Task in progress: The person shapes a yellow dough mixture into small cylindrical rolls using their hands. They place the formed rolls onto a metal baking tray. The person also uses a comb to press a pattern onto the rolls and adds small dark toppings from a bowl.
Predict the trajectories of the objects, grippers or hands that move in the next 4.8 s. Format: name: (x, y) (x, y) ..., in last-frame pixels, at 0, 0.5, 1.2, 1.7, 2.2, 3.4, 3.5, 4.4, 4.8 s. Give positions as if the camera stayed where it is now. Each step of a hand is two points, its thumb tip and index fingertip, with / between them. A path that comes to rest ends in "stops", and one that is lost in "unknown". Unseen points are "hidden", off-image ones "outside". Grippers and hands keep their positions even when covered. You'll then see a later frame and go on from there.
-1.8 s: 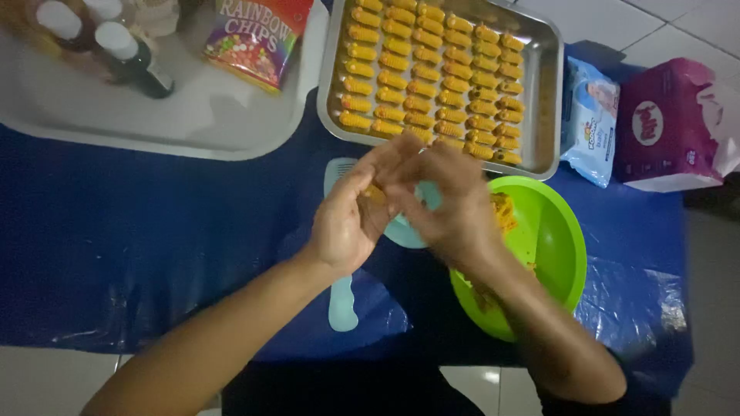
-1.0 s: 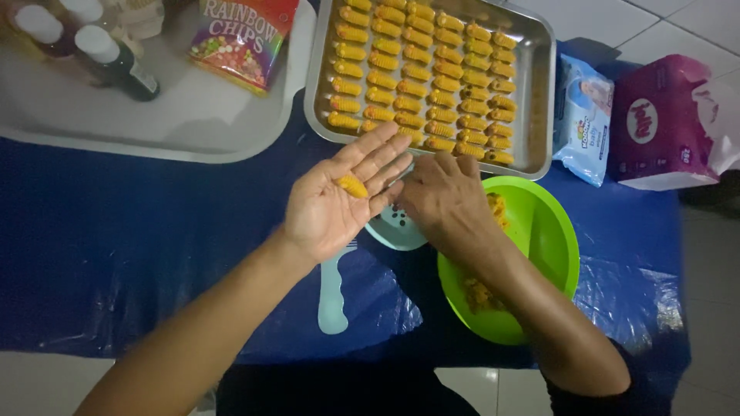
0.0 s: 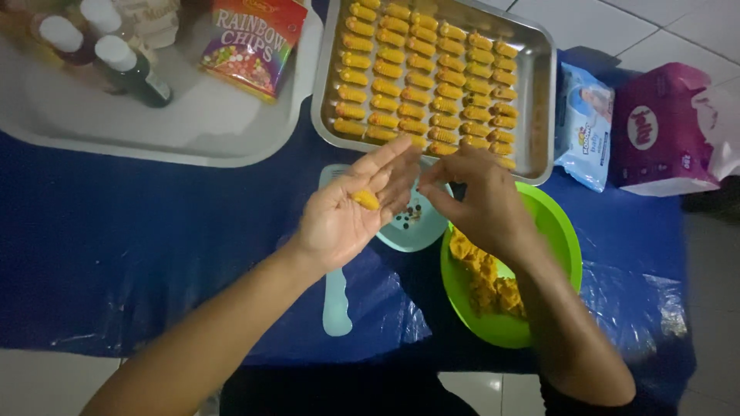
small yellow dough roll: (365, 200) (366, 200) (364, 204) (370, 207) (377, 212) (419, 183) (495, 150) (532, 52) (539, 49)
left hand: (370, 176)/(407, 131) (367, 175)/(406, 138) (366, 186)/(401, 135) (375, 185)/(410, 141) (381, 190)/(418, 151) (362, 176)/(411, 140) (365, 183)/(410, 144) (396, 188)/(416, 180) (397, 187)/(418, 183)
right hand: (422, 189)/(424, 180) (428, 186)/(436, 174) (438, 180)/(434, 174) (435, 190)/(437, 180) (380, 206)/(391, 202) (423, 190)/(431, 183) (498, 154)/(500, 143) (527, 49)/(542, 59) (553, 44)/(544, 33)

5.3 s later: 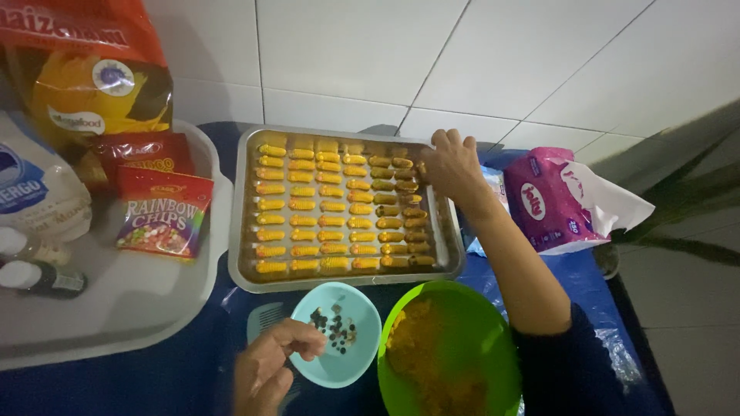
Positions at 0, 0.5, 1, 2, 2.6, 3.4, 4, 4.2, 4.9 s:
small yellow dough roll: hidden hidden hidden hidden hidden (448, 348) (466, 360) (451, 362) hidden
left hand: (286, 369)/(319, 338) (289, 368)/(322, 341) (311, 365)/(325, 342) (317, 384)/(327, 368) (332, 399)/(340, 385) outside/(365, 404) (459, 328)/(477, 325) (463, 319)/(488, 316) (460, 333)/(495, 323)
right hand: (436, 162)/(432, 159) (424, 168)/(429, 156) (468, 242)/(471, 245) (435, 340)/(450, 360) (444, 363)/(443, 364) (457, 355)/(453, 346) (476, 366)/(465, 361) (462, 373)/(469, 364) (451, 374)/(466, 373)

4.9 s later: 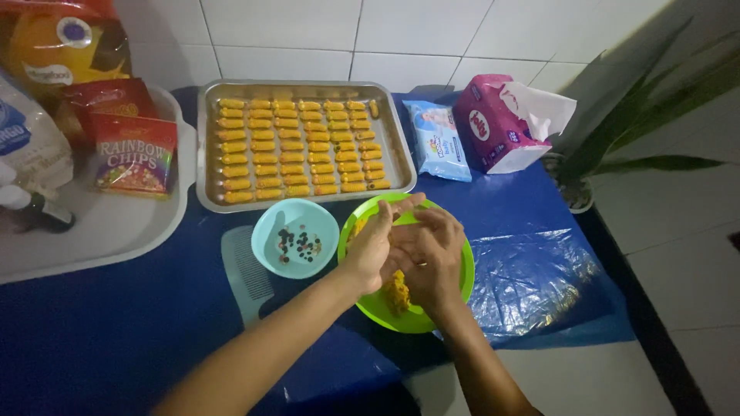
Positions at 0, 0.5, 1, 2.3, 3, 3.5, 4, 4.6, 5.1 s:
small yellow dough roll: hidden hidden (389, 248) hidden hidden hidden hidden (409, 235) (412, 227)
left hand: (382, 194)/(422, 197) (359, 188)/(411, 195) (356, 198)/(407, 184) (402, 211)/(431, 214) (382, 199)/(444, 187) (385, 212)/(404, 184) (358, 209)/(408, 185) (414, 209)/(431, 189) (394, 196)/(429, 189)
right hand: (390, 244)/(401, 239) (380, 264)/(391, 258) (387, 254)/(391, 245) (418, 261)/(413, 189) (403, 212)/(421, 168) (396, 254)/(401, 172) (421, 242)/(407, 149) (502, 184)/(474, 109) (435, 185)/(456, 103)

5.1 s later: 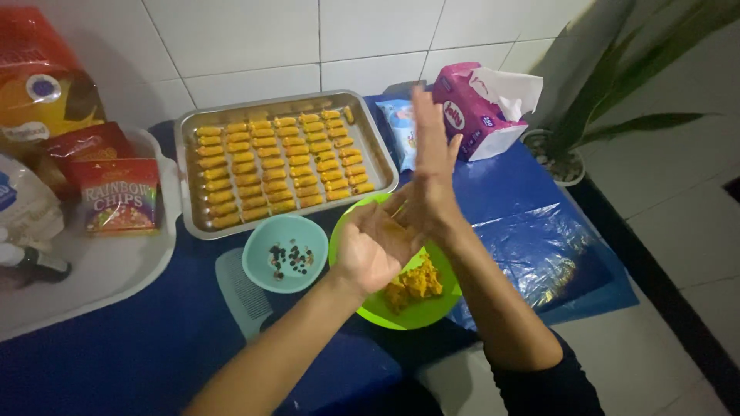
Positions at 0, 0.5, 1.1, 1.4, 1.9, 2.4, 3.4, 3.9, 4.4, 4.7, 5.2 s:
small yellow dough roll: (394, 226) (394, 228) (393, 229) (388, 226) (388, 225) (387, 224) (387, 233) (397, 224) (363, 197) (338, 207) hidden
light blue plastic comb: (250, 318) (250, 318) (250, 318) (250, 318) (250, 318) (250, 318) (245, 316) (190, 337) (368, 217) (377, 216) (383, 221)
left hand: (373, 199)/(406, 187) (364, 192)/(396, 176) (389, 211)/(407, 176) (386, 211)/(397, 171) (388, 208)/(404, 181) (348, 192)/(404, 187) (243, 292)/(204, 254) (210, 290)/(225, 277) (326, 194)/(340, 195) (328, 186)/(346, 185) (335, 207)/(354, 205)
right hand: (408, 183)/(419, 100) (345, 260)/(340, 174) (528, 212)/(481, 135) (492, 238)/(451, 155) (377, 210)/(375, 167) (413, 213)/(410, 208) (384, 237)/(392, 227) (397, 227)/(397, 222) (367, 204)/(367, 195) (345, 211)/(343, 208) (316, 202)/(316, 155)

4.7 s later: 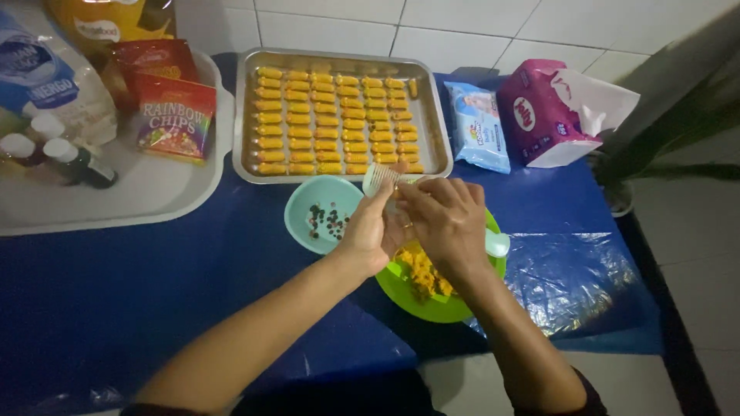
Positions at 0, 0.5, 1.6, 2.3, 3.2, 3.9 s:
small yellow dough roll: (399, 193) hidden (400, 188) (408, 212) (389, 226) (307, 231)
light blue plastic comb: (432, 211) (434, 217) (429, 217) (390, 268) (239, 278) (239, 278)
left hand: (392, 169)/(407, 172) (390, 191)/(410, 194) (390, 182)/(404, 178) (359, 217)/(367, 206) (263, 220)/(249, 192) (301, 189)/(343, 173)
right hand: (406, 200)/(404, 196) (383, 185)/(394, 134) (413, 217)/(404, 203) (407, 233)/(411, 210) (390, 229)/(390, 220) (333, 255)/(331, 242)

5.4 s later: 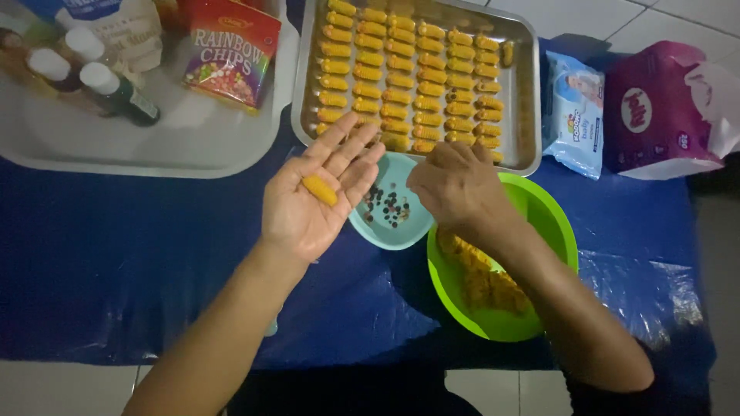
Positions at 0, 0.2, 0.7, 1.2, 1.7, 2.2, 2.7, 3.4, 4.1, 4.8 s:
small yellow dough roll: (319, 190) (322, 188) (326, 184) (328, 187) (330, 189) (331, 190) (336, 198) (336, 200) (335, 202) (344, 212)
left hand: (321, 157)/(354, 118) (323, 159)/(355, 118) (309, 140)/(357, 118) (311, 143)/(360, 124) (311, 143)/(363, 127) (311, 145)/(363, 127) (330, 171)/(358, 127) (334, 179)/(359, 131) (313, 163)/(360, 128) (325, 176)/(375, 140)
right hand: (417, 177)/(414, 179) (416, 175)/(413, 179) (411, 202)/(405, 213) (408, 204)/(408, 212) (410, 200)/(414, 210) (425, 221)/(422, 226) (365, 212)/(372, 207) (331, 208)/(343, 187) (397, 204)/(409, 203) (407, 201)/(408, 195)

